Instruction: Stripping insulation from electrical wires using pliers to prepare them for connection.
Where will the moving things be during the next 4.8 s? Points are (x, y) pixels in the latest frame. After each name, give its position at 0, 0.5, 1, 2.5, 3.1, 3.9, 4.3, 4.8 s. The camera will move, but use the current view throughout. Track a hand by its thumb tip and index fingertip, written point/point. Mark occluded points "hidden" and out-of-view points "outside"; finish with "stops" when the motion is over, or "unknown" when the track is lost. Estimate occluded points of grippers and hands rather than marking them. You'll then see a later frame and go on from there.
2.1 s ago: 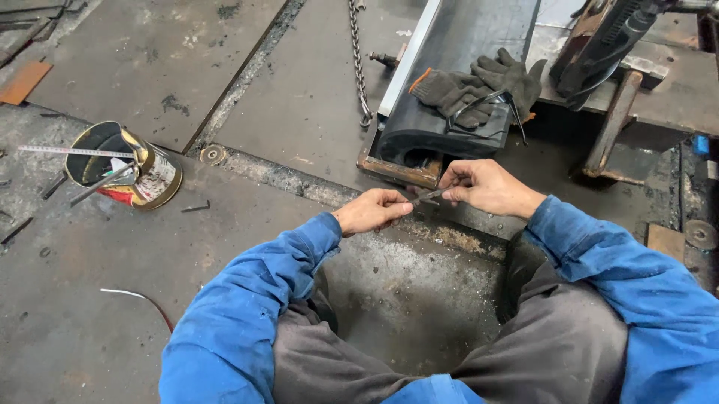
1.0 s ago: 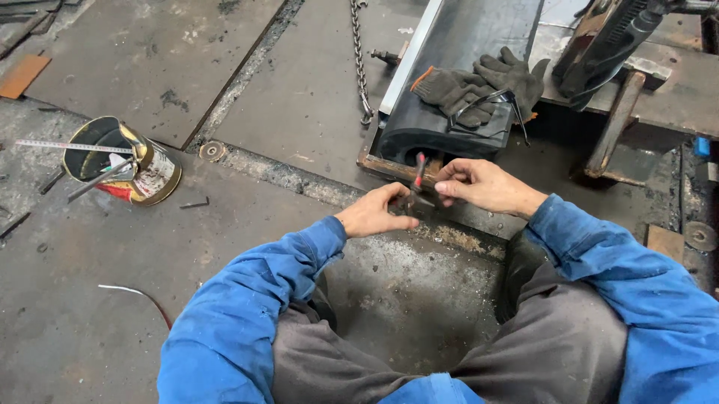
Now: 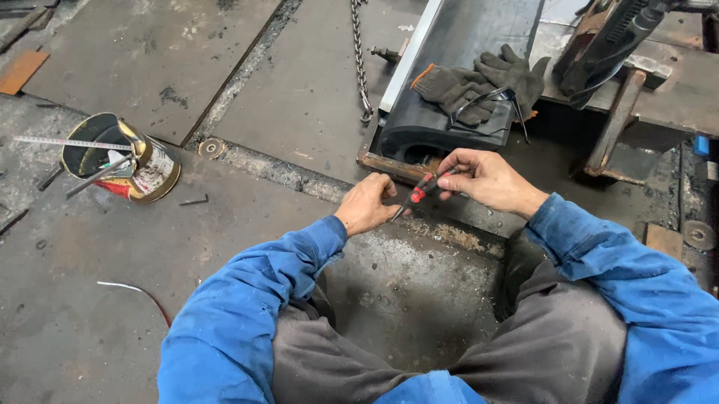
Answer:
pliers with red and black handles: (418, 194) (416, 193) (408, 178) (416, 219) (421, 229) (419, 206) (421, 202) (411, 199)
left hand: (406, 212)/(388, 195) (406, 190)/(404, 211) (407, 182)/(407, 202) (405, 218)/(408, 201) (411, 230)/(423, 208) (425, 219)/(424, 206) (420, 214)/(411, 214) (422, 197)/(422, 192)
right hand: (442, 181)/(440, 177) (436, 190)/(431, 183) (425, 218)/(420, 205) (421, 212)/(417, 191) (419, 208)/(425, 199) (427, 201)/(432, 194) (428, 191)/(430, 186) (431, 198)/(420, 184)

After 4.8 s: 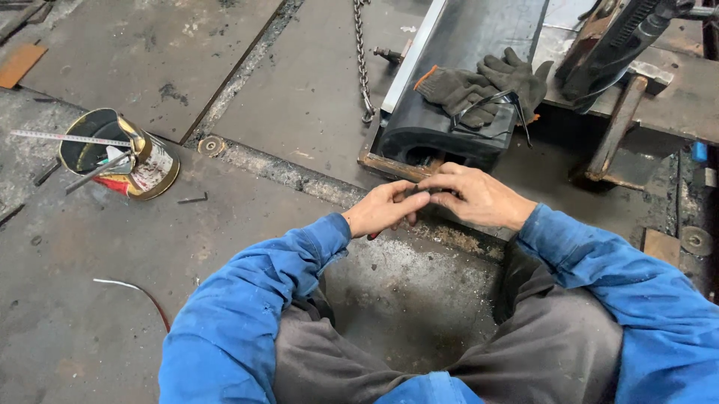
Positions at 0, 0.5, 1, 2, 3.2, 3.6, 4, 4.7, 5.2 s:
pliers with red and black handles: (413, 200) (419, 196) (428, 211) (427, 187) (425, 201) (426, 202) (428, 184) (435, 186) (430, 175)
left hand: (425, 198)/(425, 193) (421, 212)/(416, 185) (420, 244)/(439, 174) (415, 204)/(407, 195) (413, 189)/(398, 200) (409, 178)/(400, 198) (419, 201)/(412, 197) (434, 226)/(427, 210) (437, 219)/(434, 213)
right hand: (434, 199)/(423, 185) (431, 197)/(421, 180) (444, 235)/(430, 184) (429, 223)/(453, 186) (433, 204)/(436, 187) (426, 213)/(431, 184) (425, 204)/(438, 173) (430, 199)/(434, 171) (430, 192)/(430, 174)

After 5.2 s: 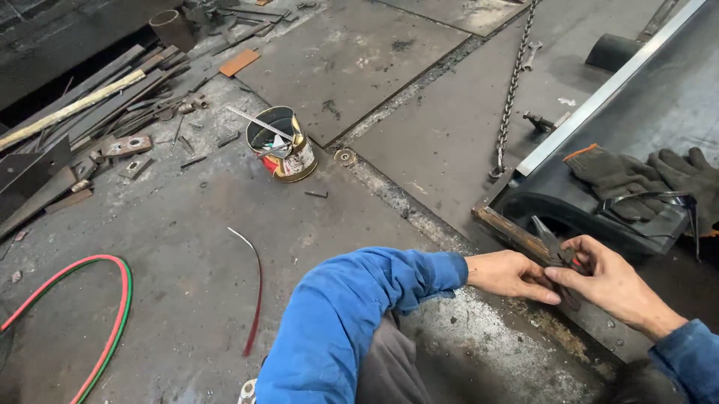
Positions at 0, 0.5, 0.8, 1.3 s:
pliers with red and black handles: (558, 255) (559, 253) (538, 260) (417, 251)
left hand: (552, 303)/(547, 295) (550, 297)/(547, 292) (538, 287)/(543, 287) (418, 251)/(421, 264)
right hand: (552, 272)/(557, 254) (552, 270)/(558, 253) (545, 274)/(543, 252) (572, 307)/(572, 275)

